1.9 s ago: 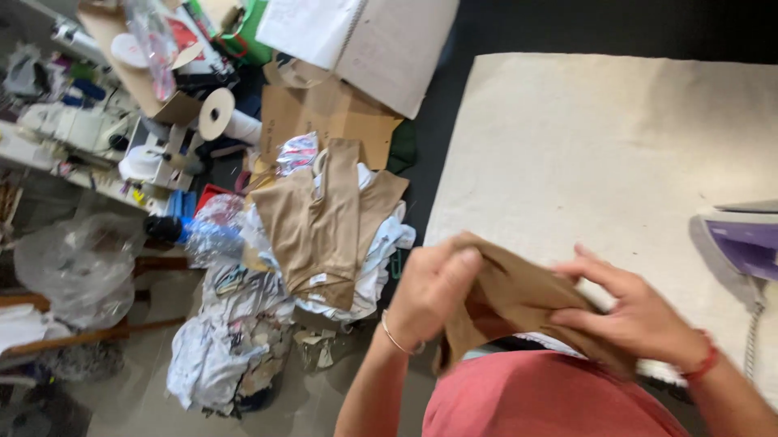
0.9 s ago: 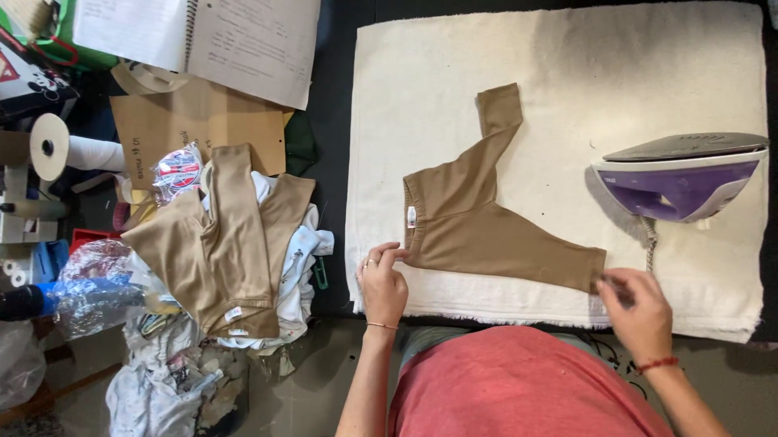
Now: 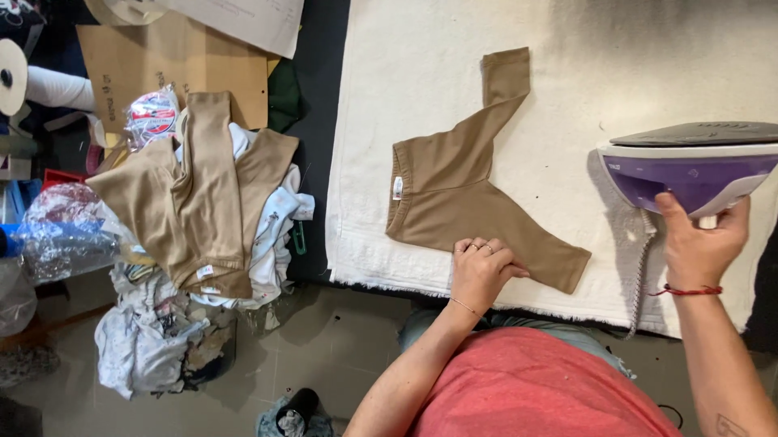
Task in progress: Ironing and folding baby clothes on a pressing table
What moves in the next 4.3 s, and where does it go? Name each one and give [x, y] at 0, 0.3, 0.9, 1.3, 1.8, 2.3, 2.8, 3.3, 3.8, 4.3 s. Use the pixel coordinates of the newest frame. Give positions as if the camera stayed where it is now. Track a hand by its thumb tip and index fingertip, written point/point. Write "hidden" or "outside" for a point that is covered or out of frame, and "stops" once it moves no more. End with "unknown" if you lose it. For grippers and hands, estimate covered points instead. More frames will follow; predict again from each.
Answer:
purple and white steam iron: [690, 170] [647, 182] [718, 206] [584, 236] [499, 229] [454, 225] [568, 269] [483, 215] [580, 244] [691, 109]
left hand: [531, 268]/[513, 267] [531, 274]/[522, 273] [590, 281]/[583, 268] [483, 275]/[492, 261] [389, 225]/[385, 221] [387, 225]/[386, 219] [389, 223]/[387, 219] [391, 223]/[389, 219] [388, 224]/[387, 220] [414, 159]/[394, 156]
right hand: [661, 190]/[711, 176] [649, 197]/[683, 185] [732, 224]/[727, 227] [586, 257]/[615, 232] [493, 237]/[527, 214] [446, 239]/[480, 221] [558, 277]/[600, 276] [450, 239]/[483, 222] [566, 255]/[604, 247] [688, 153]/[675, 155]

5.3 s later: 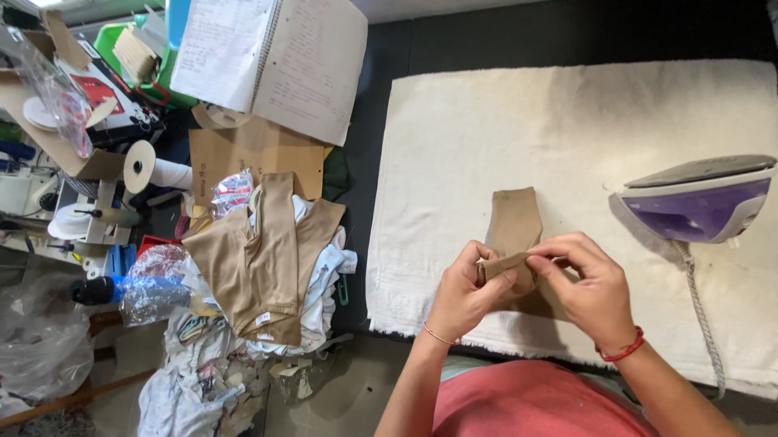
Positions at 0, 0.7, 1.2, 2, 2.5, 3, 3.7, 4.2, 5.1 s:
tan baby pants: [515, 249] [507, 349] [512, 268] [485, 271] [485, 271] [485, 271] [485, 271] [503, 267] [497, 317]
purple and white steam iron: [698, 200] [698, 200] [698, 200] [558, 267] [562, 285] [514, 259] [547, 264] [683, 207] [710, 216]
left hand: [512, 276]/[497, 266] [447, 344]/[445, 308] [501, 247]/[504, 234] [441, 244]/[422, 237] [438, 246]/[419, 243] [441, 245]/[421, 242] [442, 244]/[423, 240] [456, 251]/[434, 241] [518, 295]/[492, 295]
right hand: [531, 257]/[531, 251] [581, 365]/[575, 358] [675, 274]/[707, 266] [567, 280]/[586, 266] [572, 306]/[588, 291] [513, 274]/[536, 259] [538, 273]/[561, 262] [691, 223]/[704, 223] [540, 305]/[543, 313]

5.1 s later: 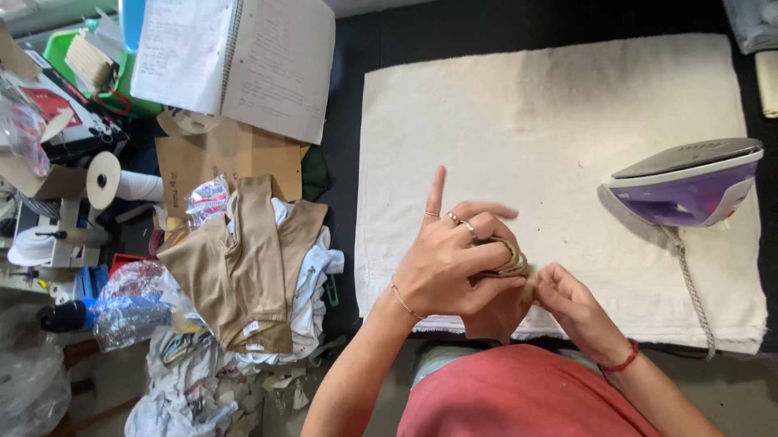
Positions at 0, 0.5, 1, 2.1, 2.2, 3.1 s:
tan baby pants: [501, 297] [475, 229] [493, 166] [516, 236] [516, 236] outside
left hand: [525, 269]/[499, 272] [440, 208]/[436, 197] [431, 173]/[444, 181] [509, 207]/[498, 188] [498, 238]/[477, 225] [610, 277]/[614, 271]
right hand: [540, 283]/[543, 291] [522, 240]/[526, 222] [543, 173]/[554, 167] [523, 261]/[524, 246] [523, 259]/[528, 238] outside

